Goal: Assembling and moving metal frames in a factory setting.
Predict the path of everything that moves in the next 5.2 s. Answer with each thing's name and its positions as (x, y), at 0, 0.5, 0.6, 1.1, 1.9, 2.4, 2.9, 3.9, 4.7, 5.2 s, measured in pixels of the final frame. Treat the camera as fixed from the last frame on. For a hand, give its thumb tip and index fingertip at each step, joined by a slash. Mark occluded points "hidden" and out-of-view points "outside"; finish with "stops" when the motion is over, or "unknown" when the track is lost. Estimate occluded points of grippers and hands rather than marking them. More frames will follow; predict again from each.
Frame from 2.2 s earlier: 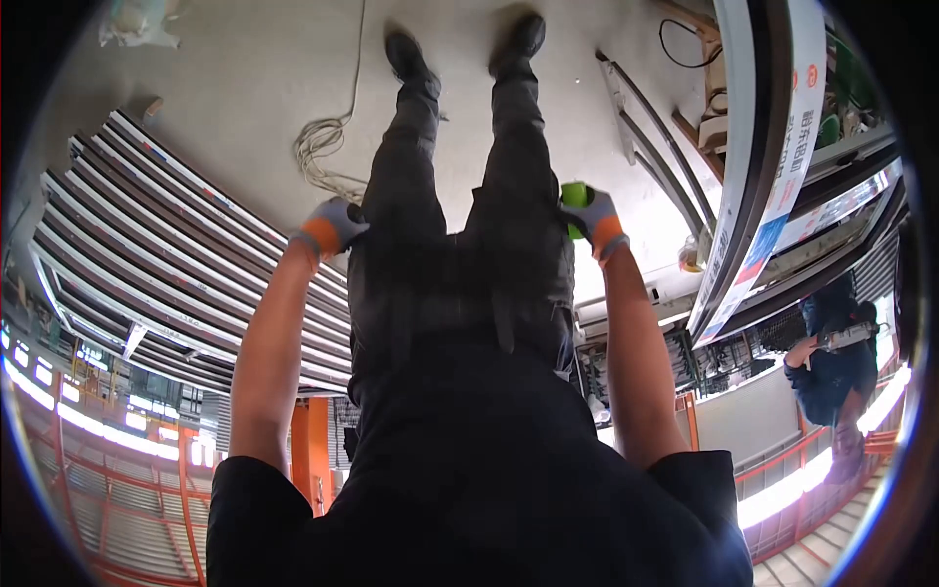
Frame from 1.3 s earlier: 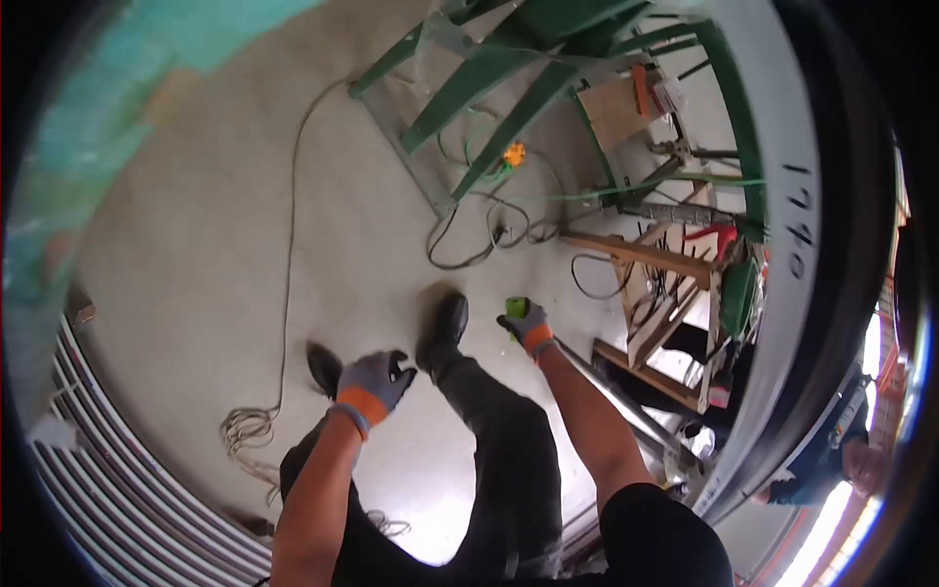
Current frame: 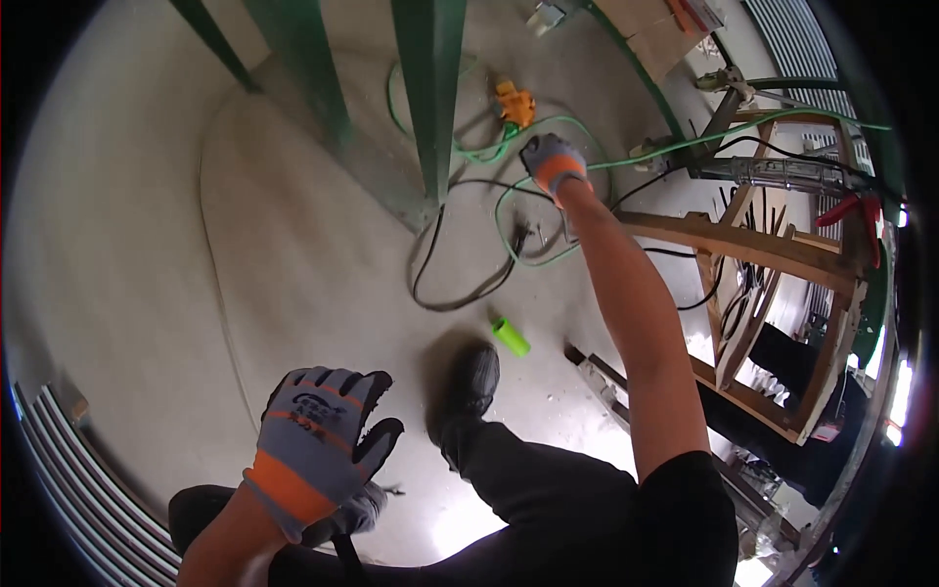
orange multi-socket with green cord: (515, 106) (515, 106) (519, 115) (489, 223) (500, 211) (506, 204) (495, 205) (517, 255) (524, 285) (465, 267)
left hand: (385, 426)/(378, 383) (372, 373)/(362, 335) (372, 368)/(363, 333) (413, 310)/(411, 285) (477, 200)/(467, 196) (472, 178)/(464, 175) (228, 289)/(207, 297) (399, 232)/(398, 221) (487, 281)/(487, 253) (427, 259)/(429, 241)
right hand: (521, 151)/(531, 144) (495, 148)/(493, 158) (514, 155)/(511, 166) (488, 257)/(484, 267) (451, 261)/(448, 268) (473, 249)/(468, 253) (476, 250)/(472, 256) (481, 292)/(476, 292) (482, 324)/(480, 321) (505, 273)/(514, 270)

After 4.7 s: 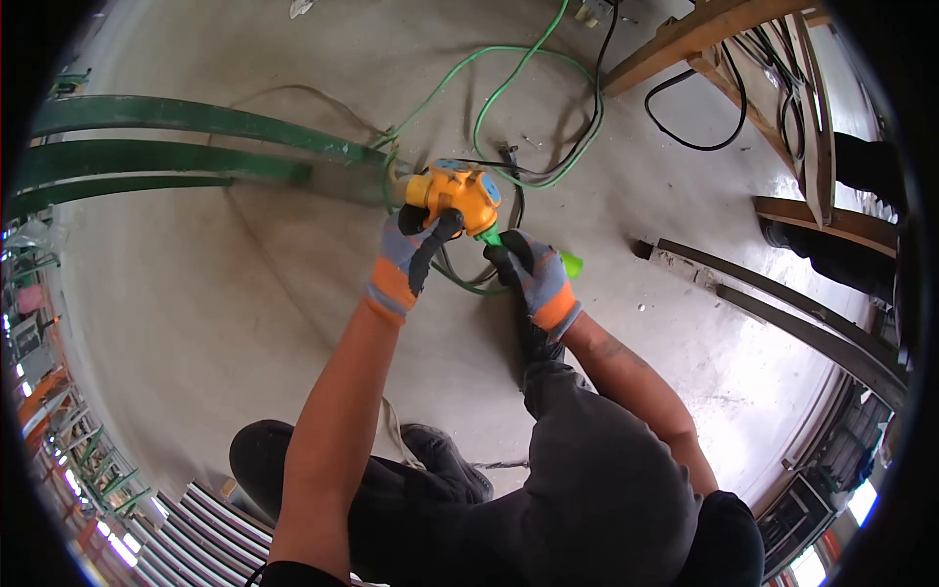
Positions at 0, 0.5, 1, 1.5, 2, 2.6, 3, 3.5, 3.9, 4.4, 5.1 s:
green roll of stretch film: (566, 263) (566, 263) (566, 263) (566, 263) (566, 263) (561, 260) (559, 258) (557, 257) (589, 245) (513, 256) (473, 286)
orange multi-socket with green cord: (461, 198) (396, 212) (387, 214) (408, 223) (425, 235) (445, 243) (441, 254) (411, 228) (433, 240) stops
black power cord with plug: (509, 154) (511, 157) (507, 161) (522, 203) (494, 224) (495, 247) (481, 254) (454, 214) (466, 223) stops
left hand: (454, 213)/(451, 188) (382, 225)/(386, 208) (370, 225)/(378, 201) (397, 230)/(403, 212) (410, 245)/(419, 222) (437, 256)/(436, 239) (437, 269)/(433, 253) (404, 232)/(399, 223) (427, 244)/(416, 240) (418, 255)/(402, 248) (468, 301)/(462, 269)
right hand: (494, 258)/(495, 256) (521, 196)/(533, 190) (551, 172)/(566, 151) (574, 239)/(561, 223) (538, 233)/(530, 223) (530, 256)/(525, 243) (508, 258)/(504, 246) (567, 253)/(574, 233) (579, 263)/(590, 259) (516, 277)/(518, 257) (493, 308)/(497, 259)

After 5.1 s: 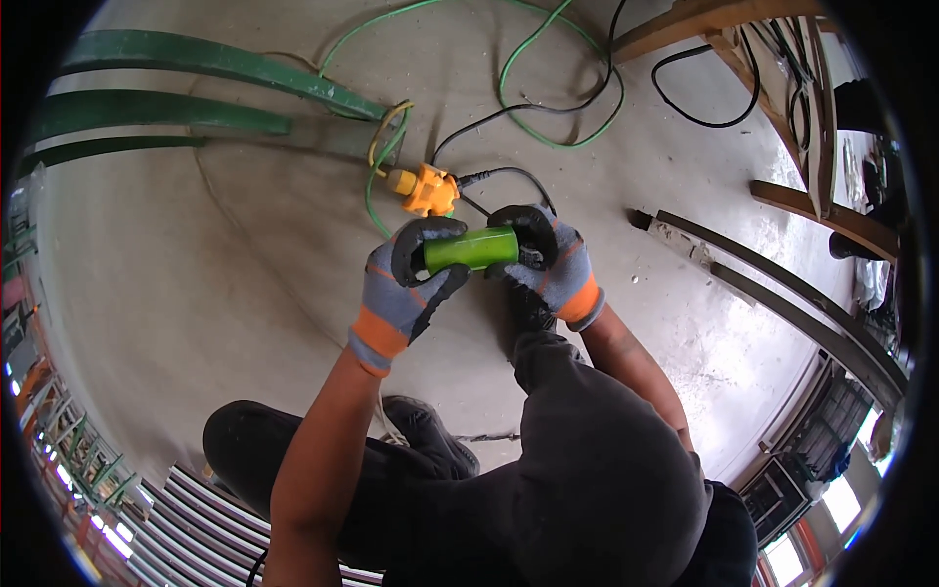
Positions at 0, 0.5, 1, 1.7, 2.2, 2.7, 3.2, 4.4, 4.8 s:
green roll of stretch film: (471, 249) (484, 263) (490, 261) (491, 265) (497, 264) (477, 281) (463, 313) (465, 242) (465, 240)
left hand: (465, 266)/(459, 230) (451, 275)/(449, 254) (447, 269)/(447, 257) (449, 270)/(450, 255) (463, 279)/(461, 266) (426, 240)/(432, 243) (409, 267)/(412, 257) (439, 211)/(402, 190) (443, 220)/(410, 200)
right hand: (492, 275)/(498, 220) (494, 279)/(496, 232) (505, 268)/(503, 230) (507, 267)/(503, 233) (511, 265)/(508, 230) (502, 290)/(485, 245) (471, 296)/(435, 289) (463, 260)/(469, 212) (461, 261)/(469, 209)

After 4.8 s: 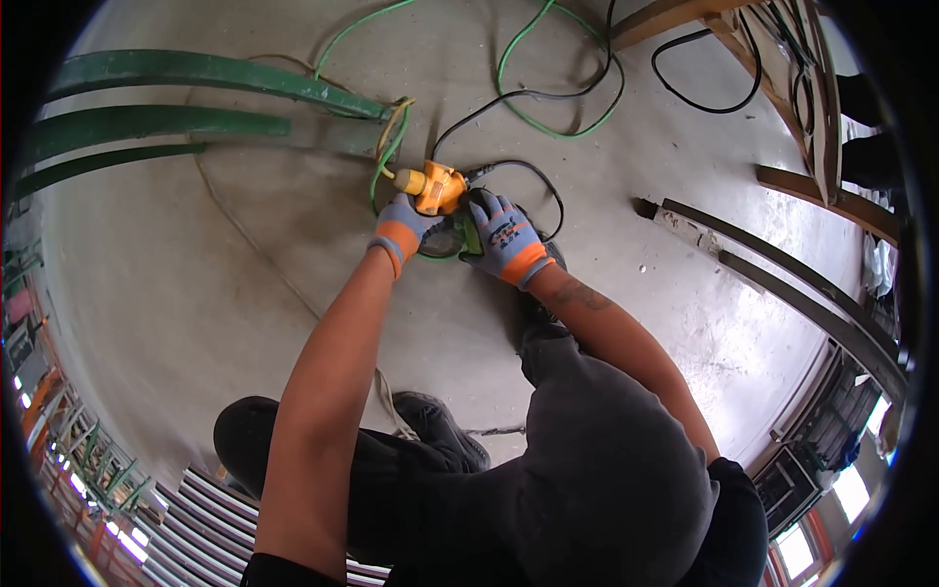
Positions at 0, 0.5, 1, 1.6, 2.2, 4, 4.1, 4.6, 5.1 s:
green roll of stretch film: (469, 233) (478, 228) (494, 224) (478, 211) (509, 244) (539, 256) (541, 258) (553, 273) (546, 272)
orange multi-socket with green cord: (440, 188) (443, 186) (437, 190) (424, 170) (487, 177) (557, 206) (558, 206) (556, 221) (502, 218)
black power cord with plug: (474, 175) (478, 176) (476, 177) (456, 142) (533, 174) (599, 215) (600, 215) (594, 228) (568, 215)
left hand: (447, 214)/(413, 195) (445, 210)/(416, 199) (441, 213)/(439, 216) (430, 186)/(431, 189) (488, 206)/(483, 193) (517, 197)/(491, 163) (460, 154)/(442, 114) (488, 176)/(497, 159) (453, 150)/(456, 167)
right hand: (467, 255)/(472, 202) (469, 253)/(470, 195) (488, 255)/(484, 196) (486, 239)/(483, 192) (510, 263)/(515, 217) (561, 229)/(547, 231) (566, 232)/(551, 232) (574, 232)/(551, 229) (554, 240)/(539, 233)

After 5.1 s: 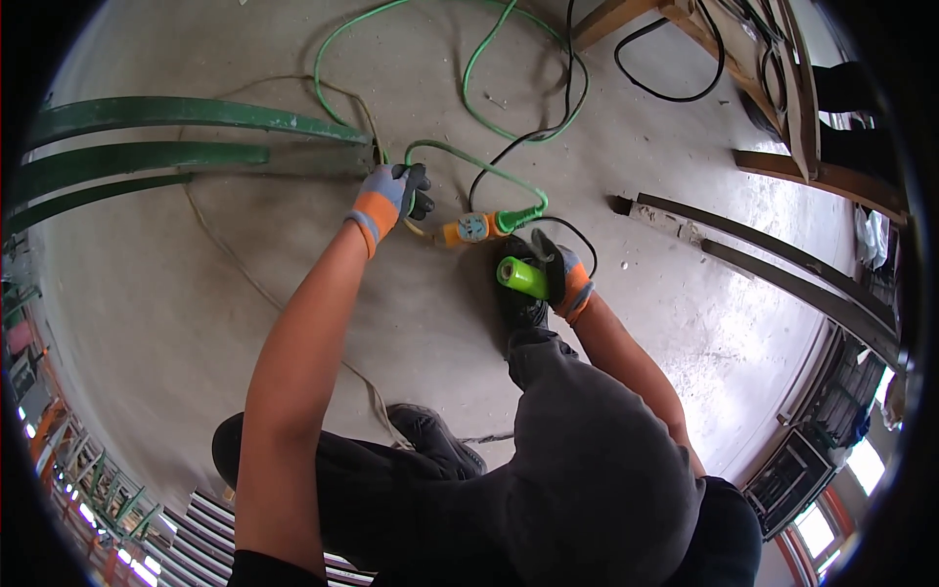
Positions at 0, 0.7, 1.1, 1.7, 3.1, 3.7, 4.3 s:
green roll of stretch film: (524, 277) (495, 274) (556, 278) (495, 287) (615, 263) (635, 264) (528, 327)
orange multi-socket with green cord: (475, 227) (457, 240) (515, 229) (460, 224) (295, 205) (308, 199) (320, 196)
black power cord with plug: (540, 219) (552, 217) (545, 305) hidden (338, 270) (355, 233) (371, 215)
left hand: (424, 165)/(428, 182) (418, 161)/(404, 164) (395, 199)/(384, 176) (445, 244)/(443, 222) (275, 222)/(307, 205) (294, 214)/(314, 199) (312, 211)/(327, 193)
right hand: (529, 244)/(515, 239) (493, 250)/(504, 236) (537, 235)/(529, 242) (483, 240)/(479, 236) (610, 230)/(616, 227) (642, 228)/(645, 226) (542, 289)/(529, 256)

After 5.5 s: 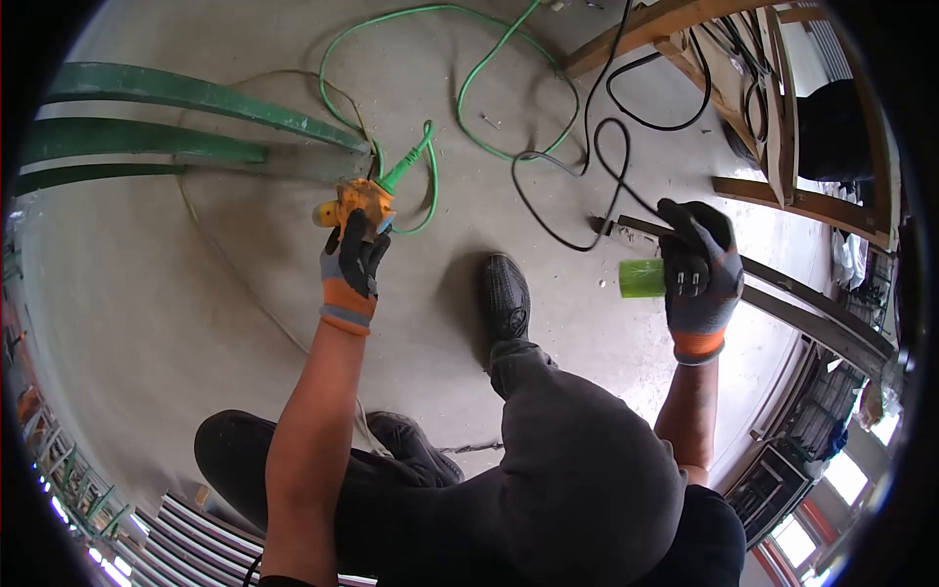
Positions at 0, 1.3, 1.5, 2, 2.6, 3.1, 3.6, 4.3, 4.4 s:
green roll of stretch film: (646, 277) (718, 288) (726, 238) (721, 281) (537, 327) (524, 309) (534, 312) (527, 241) (517, 252)
orange multi-socket with green cord: (362, 207) (405, 252) (405, 252) (405, 252) (427, 256) (414, 240) (430, 247) (409, 233) (408, 238)
black power cord with plug: (687, 273) (785, 226) (787, 209) (716, 223) (501, 273) (478, 251) (475, 263) (445, 229) (443, 230)
left hand: (358, 218)/(356, 206) (523, 296)/(536, 270) (478, 300)/(483, 280) (468, 300)/(462, 258) (425, 260)/(415, 232) (406, 245)/(403, 209) (418, 260)/(418, 218) (409, 239)/(396, 212) (409, 244)/(389, 216)
right hand: (671, 238)/(668, 210) (759, 233)/(754, 192) (744, 208)/(751, 186) (716, 238)/(727, 222) (517, 294)/(526, 281) (496, 267)/(509, 259) (491, 269)/(487, 275) (529, 183)/(523, 188) (529, 195)/(518, 200)

